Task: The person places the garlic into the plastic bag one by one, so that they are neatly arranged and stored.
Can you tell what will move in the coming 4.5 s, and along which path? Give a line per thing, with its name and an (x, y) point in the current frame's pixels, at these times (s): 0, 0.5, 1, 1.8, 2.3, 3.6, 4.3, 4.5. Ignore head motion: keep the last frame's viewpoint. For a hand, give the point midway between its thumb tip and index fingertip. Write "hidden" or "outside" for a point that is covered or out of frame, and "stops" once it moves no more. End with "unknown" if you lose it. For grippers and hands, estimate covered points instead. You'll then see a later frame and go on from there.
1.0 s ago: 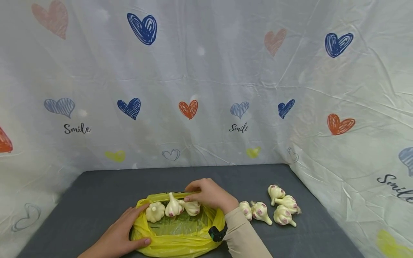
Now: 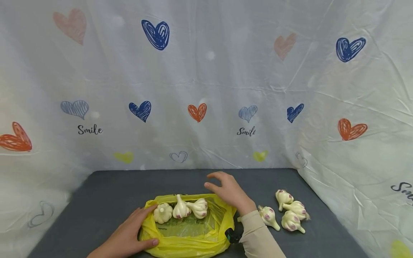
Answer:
right hand: (203, 182) (219, 189) (232, 196) (242, 211) (243, 215) (246, 217) (246, 211) (245, 210)

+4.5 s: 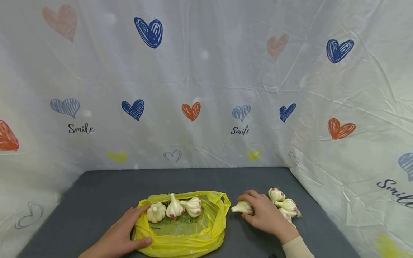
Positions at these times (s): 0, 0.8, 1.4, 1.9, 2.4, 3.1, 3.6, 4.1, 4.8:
white garlic bulb: (245, 208) (238, 199) (230, 197) (221, 197) (214, 199) (208, 203) stops
right hand: (238, 208) (231, 200) (223, 198) (216, 197) (207, 200) (202, 205) (201, 205) (202, 202) (206, 202)

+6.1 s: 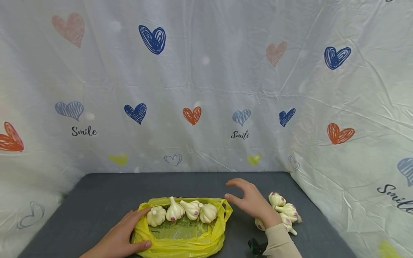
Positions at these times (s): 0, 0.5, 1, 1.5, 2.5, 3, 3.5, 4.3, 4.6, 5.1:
white garlic bulb: (277, 200) (277, 200) (277, 200) (277, 200) (274, 199) (272, 199) (270, 200) (267, 199) (266, 198) (265, 196)
right hand: (223, 190) (237, 181) (250, 180) (257, 183) (261, 190) (261, 194) (260, 198) (257, 197) (256, 196) (255, 193)

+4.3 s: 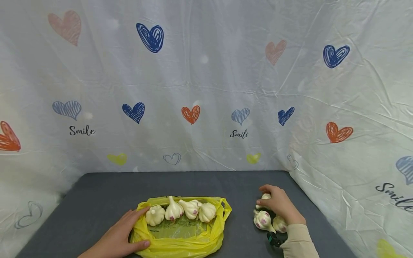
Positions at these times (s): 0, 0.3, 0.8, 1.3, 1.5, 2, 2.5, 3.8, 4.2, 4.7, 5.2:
white garlic bulb: (266, 199) (265, 197) (264, 195) (260, 193) (259, 191) (258, 191) (256, 190) (243, 191) (242, 190) (238, 192) (230, 195)
right hand: (256, 196) (255, 195) (254, 192) (250, 190) (248, 189) (247, 188) (246, 187) (232, 188) (231, 188) (227, 189) (220, 194)

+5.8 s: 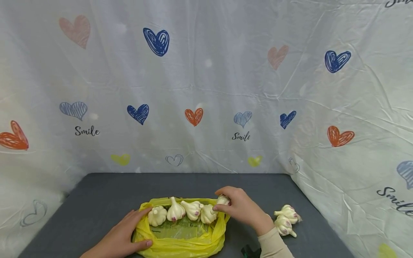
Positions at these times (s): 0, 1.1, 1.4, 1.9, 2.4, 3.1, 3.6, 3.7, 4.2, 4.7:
white garlic bulb: (223, 202) (212, 210) (210, 213) (209, 217) (209, 229) (209, 230) stops
right hand: (211, 203) (201, 211) (199, 214) (196, 216) stops

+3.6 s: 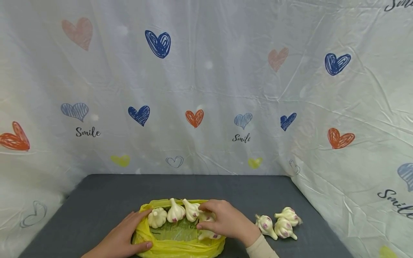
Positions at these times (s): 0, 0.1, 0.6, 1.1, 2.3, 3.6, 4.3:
right hand: (195, 220) (195, 219) (196, 218) (194, 218) (215, 209) (234, 217) (247, 217)

